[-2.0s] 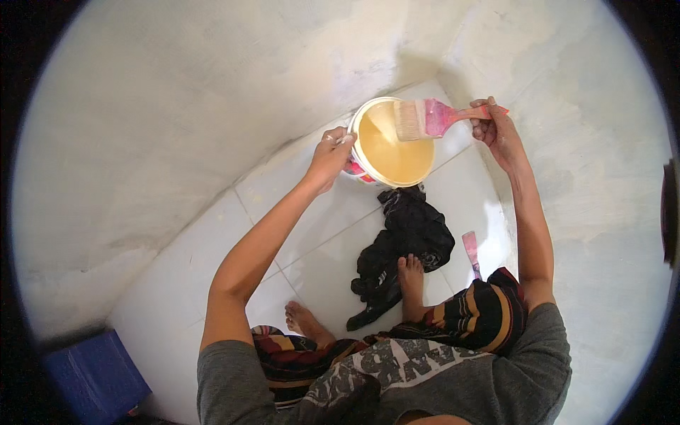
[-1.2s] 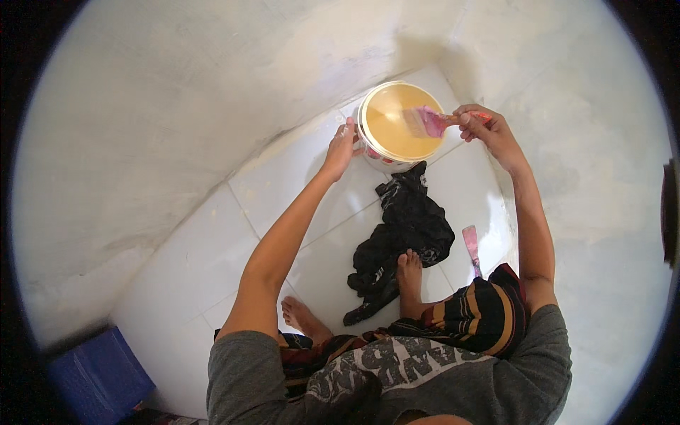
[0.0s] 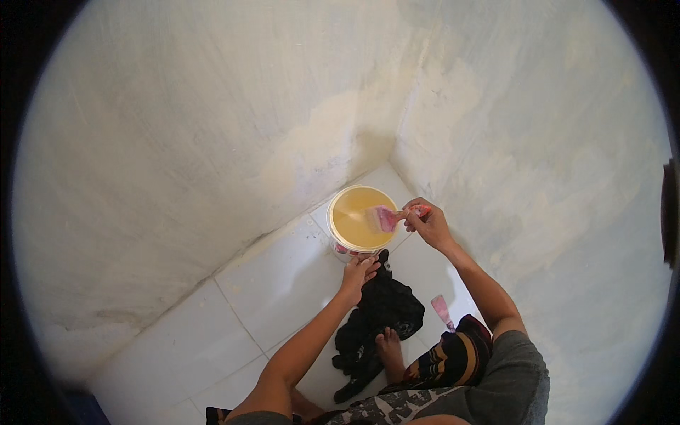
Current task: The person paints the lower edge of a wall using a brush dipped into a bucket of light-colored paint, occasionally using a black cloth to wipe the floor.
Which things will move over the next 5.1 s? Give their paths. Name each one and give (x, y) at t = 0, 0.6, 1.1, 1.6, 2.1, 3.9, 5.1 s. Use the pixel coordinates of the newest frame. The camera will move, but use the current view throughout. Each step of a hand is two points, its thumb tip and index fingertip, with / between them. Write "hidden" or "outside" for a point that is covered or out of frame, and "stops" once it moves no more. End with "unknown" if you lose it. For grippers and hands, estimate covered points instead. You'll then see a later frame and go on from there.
pink paintbrush with orange handle: (393, 217) (381, 241) (382, 236) (390, 233) (390, 234) (386, 233) (399, 228)
left hand: (370, 257)/(373, 255) (360, 272)/(361, 261) (377, 322)/(374, 313) (197, 370)/(266, 363) outside (109, 417)/(103, 396) (309, 423)/(339, 422)
right hand: (408, 211)/(406, 210) (393, 253)/(386, 245) (396, 244)/(391, 235) (402, 239)/(399, 231) (402, 242)/(399, 234) (399, 231)/(397, 227) (421, 224)/(415, 224)

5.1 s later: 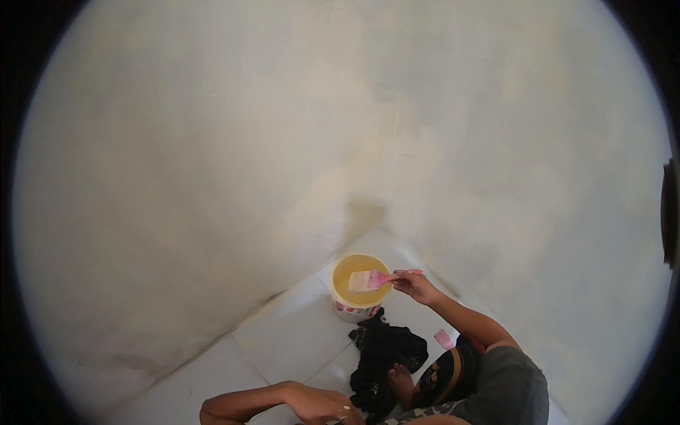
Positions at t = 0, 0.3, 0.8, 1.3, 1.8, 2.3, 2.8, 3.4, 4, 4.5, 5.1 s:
white paint bucket: (359, 286) (359, 286) (359, 286) (359, 286) (359, 286) (359, 286) (359, 286) (355, 283) (334, 301) stops
pink paintbrush with orange handle: (380, 278) (377, 274) (376, 269) (379, 269) (379, 271) (374, 274) (378, 271) (375, 263) (366, 240) (374, 236) (376, 204)
left hand: outside (334, 421)/(348, 409) outside/(342, 422) outside/(323, 417) outside/(325, 409) (295, 398)/(287, 375) (313, 314)/(316, 321) (322, 297)/(334, 303) (292, 322)/(311, 339) (321, 413)/(309, 400) (304, 403)/(292, 387)
right hand: (399, 272)/(394, 273) (395, 265)/(390, 266) (400, 256)/(394, 264) (400, 255)/(396, 263) (400, 259)/(396, 264) (391, 266)/(387, 267) (392, 259)/(386, 264) (399, 252)/(389, 257) (376, 237)/(371, 238) (379, 235)/(376, 235) (393, 216)/(386, 213)

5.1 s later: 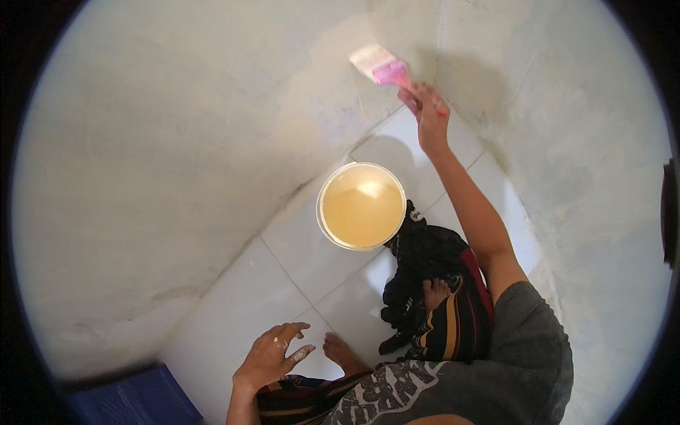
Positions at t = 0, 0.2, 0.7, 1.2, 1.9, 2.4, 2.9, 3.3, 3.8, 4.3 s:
pink paintbrush with orange handle: (394, 74) (404, 131) (410, 103) (392, 111) (401, 114) (394, 115) (392, 118) (408, 110) (403, 118) (380, 129)
right hand: (421, 88)/(413, 84) (417, 129)/(413, 128) (423, 105)/(416, 107) (403, 105)/(400, 107) (414, 108)/(407, 113) (405, 108)/(399, 112) (405, 110)/(399, 113) (411, 106)/(409, 111) (410, 110)/(407, 116) (391, 119)/(390, 120)

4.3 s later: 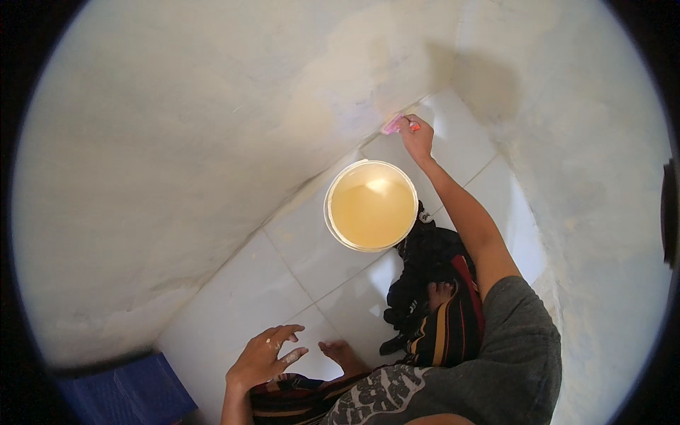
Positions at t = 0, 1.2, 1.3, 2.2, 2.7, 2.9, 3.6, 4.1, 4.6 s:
pink paintbrush with orange handle: (395, 125) (424, 99) (428, 101) (385, 130) (383, 92) (397, 130) (391, 135) (378, 139) (344, 97)
right hand: (408, 115)/(406, 117) (434, 92)/(431, 97) (439, 92)/(436, 95) (391, 118)/(391, 125) (411, 103)/(404, 103) (412, 130)/(407, 130) (396, 127)/(394, 131) (385, 133)/(386, 137) (358, 109)/(354, 100)

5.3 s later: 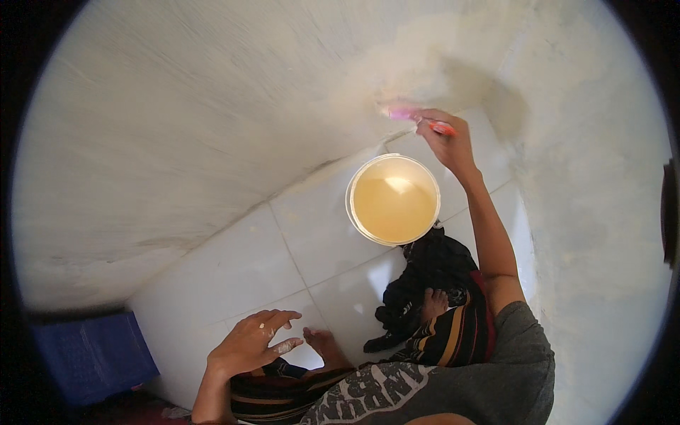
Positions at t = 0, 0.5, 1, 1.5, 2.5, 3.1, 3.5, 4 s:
pink paintbrush with orange handle: (408, 115) (399, 127) (396, 113) (391, 87) (392, 137) (393, 139) (394, 139) (398, 129)
right hand: (417, 124)/(414, 119) (404, 133)/(402, 127) (404, 117)/(403, 111) (403, 99)/(399, 88) (395, 137)/(395, 135) (403, 140)/(400, 136) (403, 141)/(398, 136) (408, 131)/(405, 124)

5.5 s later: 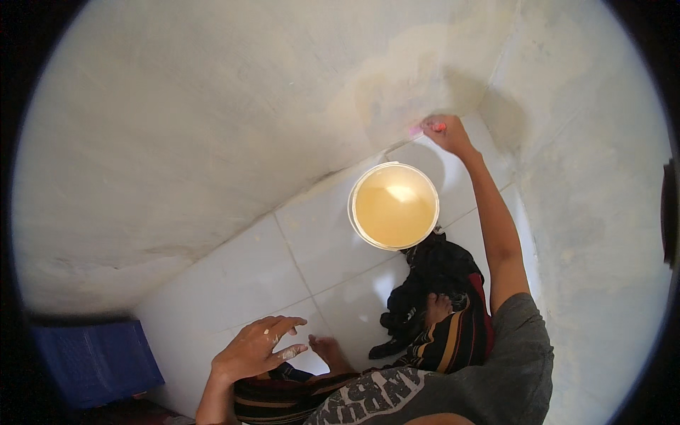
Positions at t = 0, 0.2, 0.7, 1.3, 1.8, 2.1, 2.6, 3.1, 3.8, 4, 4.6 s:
white paint bucket: (394, 206) (394, 206) (394, 206) (394, 206) (394, 206) (394, 206) (394, 206) (394, 206) (390, 206) (361, 223) (304, 268)
pink paintbrush with orange handle: (421, 129) (437, 74) (433, 84) (452, 81) (451, 94) (464, 111) (457, 131) (391, 149) (424, 146) (367, 216) (307, 266)
right hand: (427, 126)/(427, 124) (447, 82)/(444, 80) (445, 79)/(443, 83) (462, 82)/(461, 86) (463, 92)/(463, 95) (479, 110)/(473, 110) (466, 133)/(465, 132) (395, 146)/(394, 143) (440, 136)/(432, 140) (377, 207)/(375, 208) (316, 271)/(322, 264)

